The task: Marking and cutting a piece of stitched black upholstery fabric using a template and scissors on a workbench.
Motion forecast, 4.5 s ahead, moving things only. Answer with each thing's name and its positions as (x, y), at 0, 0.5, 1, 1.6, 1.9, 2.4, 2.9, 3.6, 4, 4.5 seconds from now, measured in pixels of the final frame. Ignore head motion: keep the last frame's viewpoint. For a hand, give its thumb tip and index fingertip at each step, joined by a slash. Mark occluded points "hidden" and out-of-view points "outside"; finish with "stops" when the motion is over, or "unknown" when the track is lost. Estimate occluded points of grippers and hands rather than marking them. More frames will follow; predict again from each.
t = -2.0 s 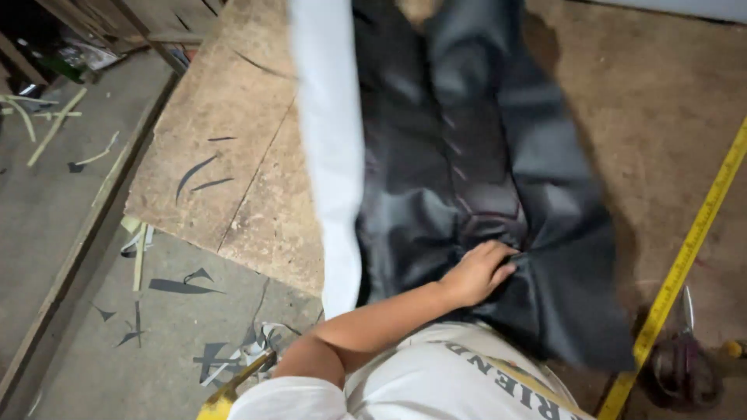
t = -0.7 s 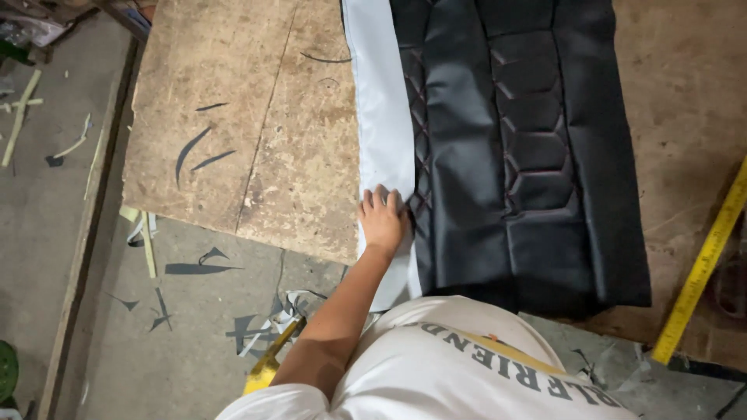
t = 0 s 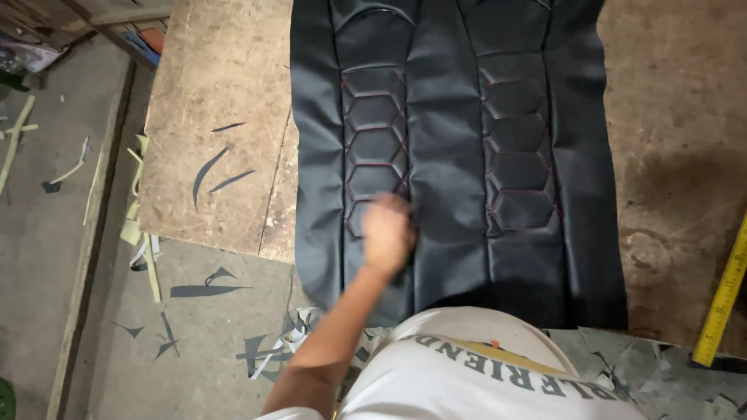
stitched black upholstery fabric: (449, 146) (442, 161) (441, 164) (416, 155) (409, 125) (409, 125) (409, 125) (409, 125) (409, 125) (419, 182)
black marking pen: hidden hidden (608, 272) outside outside outside hidden hidden outside hidden
left hand: (408, 224)/(406, 206) (453, 310)/(470, 268) (438, 317)/(453, 305) (475, 311)/(479, 303) (585, 255)/(588, 234) (616, 234)/(588, 216) (633, 227)/(624, 211) (636, 224)/(609, 205) (627, 233)/(583, 210) (589, 284)/(568, 238)

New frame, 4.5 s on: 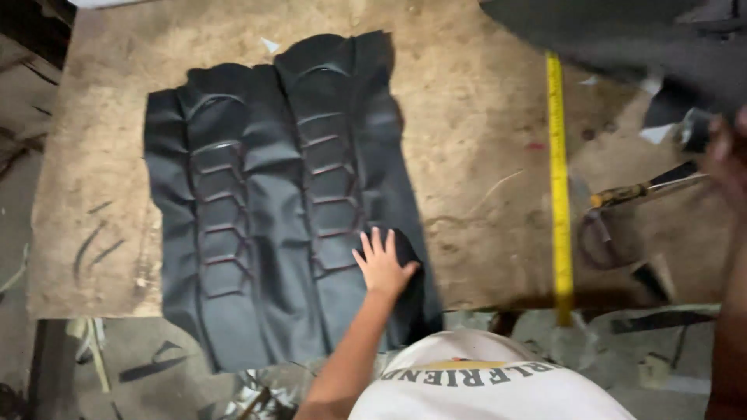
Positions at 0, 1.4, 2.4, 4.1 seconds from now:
stitched black upholstery fabric: (280, 210) (310, 222) (303, 269) (292, 295)
two-humped dark template with star cutout: (642, 41) (388, 107) (308, 166) (309, 220)
black marking pen: hidden (504, 192) (466, 278) (471, 275)
left hand: (416, 267)/(389, 231) (397, 371)/(398, 366) (185, 238)/(177, 240) (168, 261)/(170, 255)
right hand: (736, 116)/(709, 120) (507, 161)/(502, 185) (440, 265)/(456, 269) (450, 265)/(455, 282)

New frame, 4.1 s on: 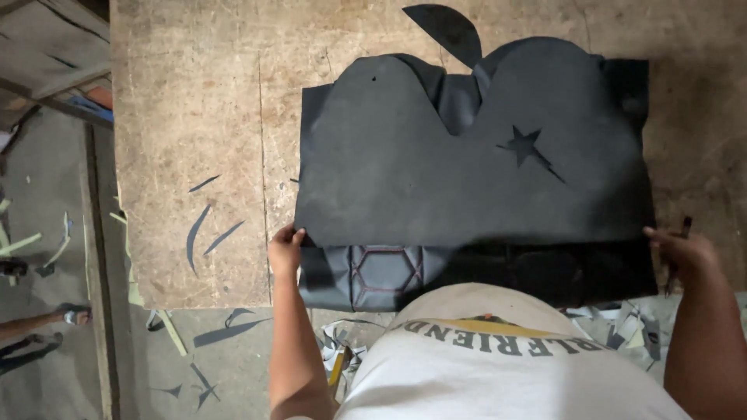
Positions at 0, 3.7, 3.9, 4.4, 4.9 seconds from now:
two-humped dark template with star cutout: (467, 175) (481, 158) (481, 158) (474, 165) (469, 171)
black marking pen: (684, 231) (568, 167) (569, 168) hidden hidden
right hand: (652, 221)/(650, 239) (492, 168)/(494, 139) (493, 171)/(495, 142) (493, 177)/(500, 149) (498, 199)/(507, 167)

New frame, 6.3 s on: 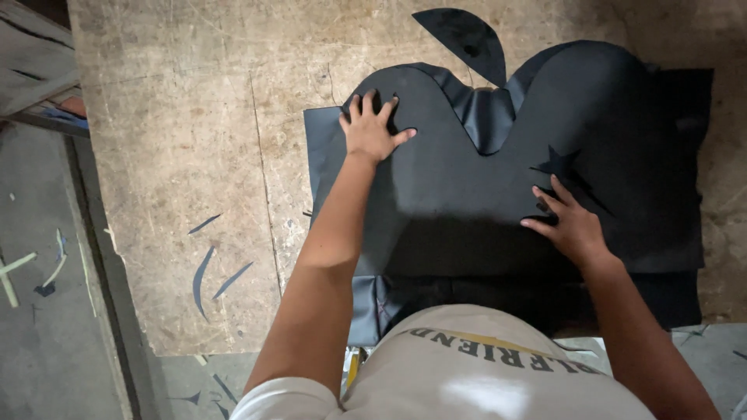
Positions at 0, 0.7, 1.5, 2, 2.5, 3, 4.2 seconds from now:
two-humped dark template with star cutout: (496, 201) (498, 202) (495, 203) (493, 206) (495, 204) (485, 199) (471, 193)
left hand: (414, 133)/(396, 99) (412, 135)/(395, 98) (438, 233)/(417, 194) (435, 230)/(413, 194) (428, 223)/(406, 188) (398, 208)/(378, 176) (395, 207)/(376, 177)
right hand: (524, 224)/(534, 187) (524, 225)/(535, 188) (520, 224)/(529, 191) (594, 220)/(635, 192) (593, 218)/(632, 193) (593, 218)/(634, 193) (590, 206)/(624, 186)

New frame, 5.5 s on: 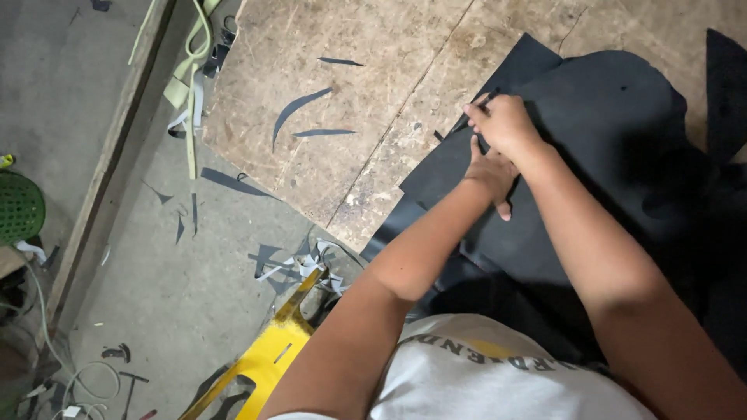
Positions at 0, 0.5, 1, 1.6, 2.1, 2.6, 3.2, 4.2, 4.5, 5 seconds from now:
black marking pen: (482, 104) (591, 44) (571, 64) (532, 75) (635, 38) (689, 47) (678, 64) (687, 76) (692, 142) (670, 203)
left hand: (508, 220)/(523, 163) (515, 216)/(541, 155) (574, 160)/(573, 117) (575, 164)/(576, 114) (579, 165)/(594, 101) (576, 166)/(614, 104) (578, 163)/(631, 103) (572, 161)/(623, 108) (573, 160)/(623, 108) (618, 201)/(617, 203)
right hand: (471, 107)/(471, 113) (577, 41)/(585, 72) (566, 56)/(562, 64) (526, 74)/(524, 80) (625, 36)/(624, 64) (679, 41)/(681, 74) (669, 57)/(665, 89) (675, 73)/(675, 75) (681, 138)/(685, 142) (661, 193)/(663, 191)

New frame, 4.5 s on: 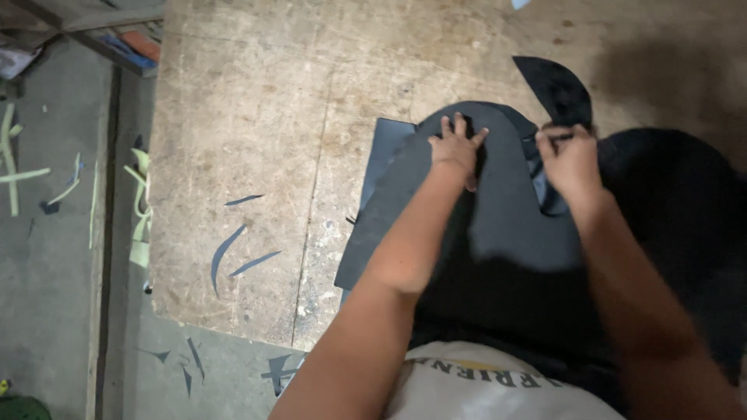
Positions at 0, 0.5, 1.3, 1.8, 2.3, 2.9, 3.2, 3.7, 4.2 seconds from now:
black marking pen: (551, 135) (556, 197) (589, 208) (624, 173) (634, 149) (721, 117) (717, 128) (726, 128) outside
left hand: (468, 189)/(484, 132) (518, 209)/(521, 210) (552, 281)/(561, 245) (587, 233)/(587, 221) (621, 222)/(621, 197) (633, 197)/(641, 187) (648, 212)/(644, 181) (637, 209)/(637, 181) (635, 210)/(635, 180)
right hand: (540, 136)/(547, 137) (545, 192)/(545, 189) (577, 202)/(580, 205) (611, 175)/(608, 176) (623, 149)/(625, 151) (701, 118)/(733, 147) (704, 127)/(700, 133) (707, 130)/(710, 131) (744, 161)/(743, 161)

